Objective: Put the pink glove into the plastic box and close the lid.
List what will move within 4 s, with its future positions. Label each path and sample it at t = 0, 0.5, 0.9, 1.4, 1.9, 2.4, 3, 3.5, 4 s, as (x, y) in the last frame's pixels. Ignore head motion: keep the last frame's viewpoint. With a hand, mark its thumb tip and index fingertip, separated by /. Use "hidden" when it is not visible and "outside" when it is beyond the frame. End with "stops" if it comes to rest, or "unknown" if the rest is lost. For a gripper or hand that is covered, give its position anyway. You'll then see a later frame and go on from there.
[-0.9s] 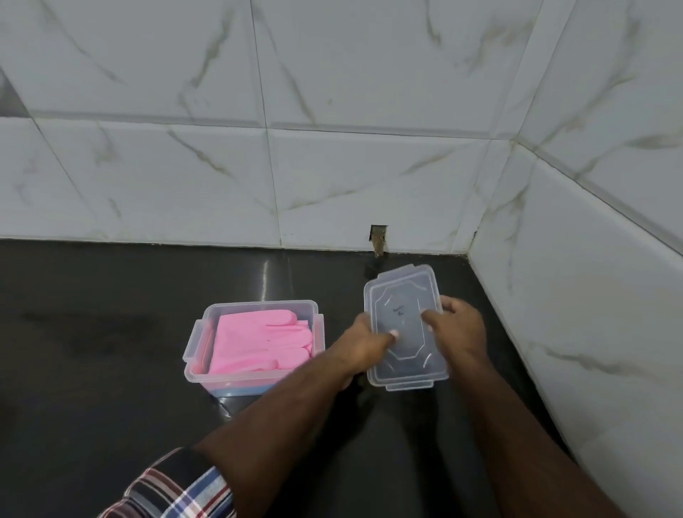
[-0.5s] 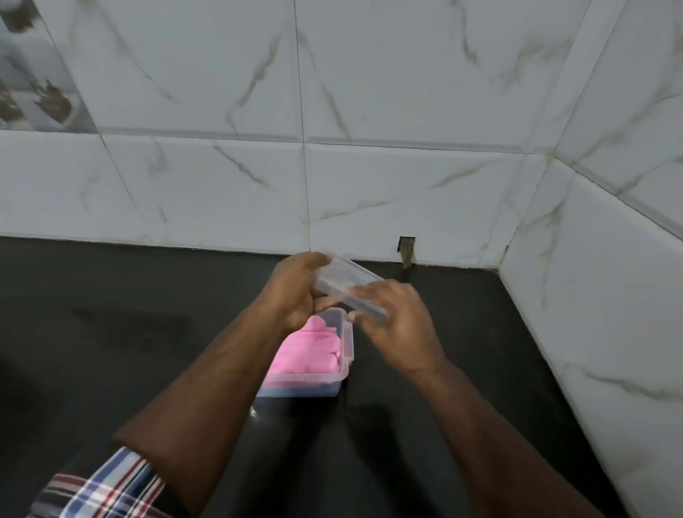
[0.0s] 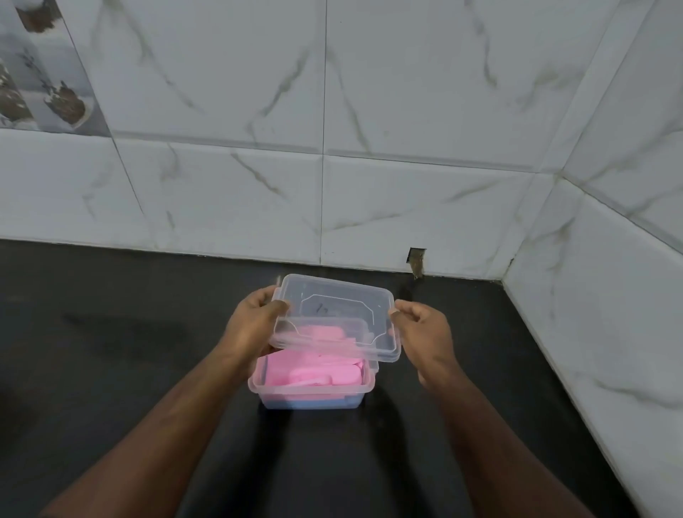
clear plastic lid: (335, 317) (311, 344) (307, 351) (297, 356) (296, 356) (296, 357) (297, 357) (293, 359) (295, 345)
left hand: (284, 308)/(290, 294) (258, 327)/(267, 331) (253, 333)/(256, 344) (247, 334)/(245, 352) (273, 328)/(267, 301) (275, 337)/(265, 309) (277, 341)/(265, 310) (264, 399)/(278, 373) (273, 399)/(279, 365)
right hand: (396, 310)/(393, 303) (366, 325)/(364, 319) (365, 333)/(367, 327) (358, 342)/(361, 336) (322, 332)/(334, 311) (319, 334)/(333, 312) (317, 338)/(331, 317) (306, 395)/(311, 380) (302, 389)/(309, 370)

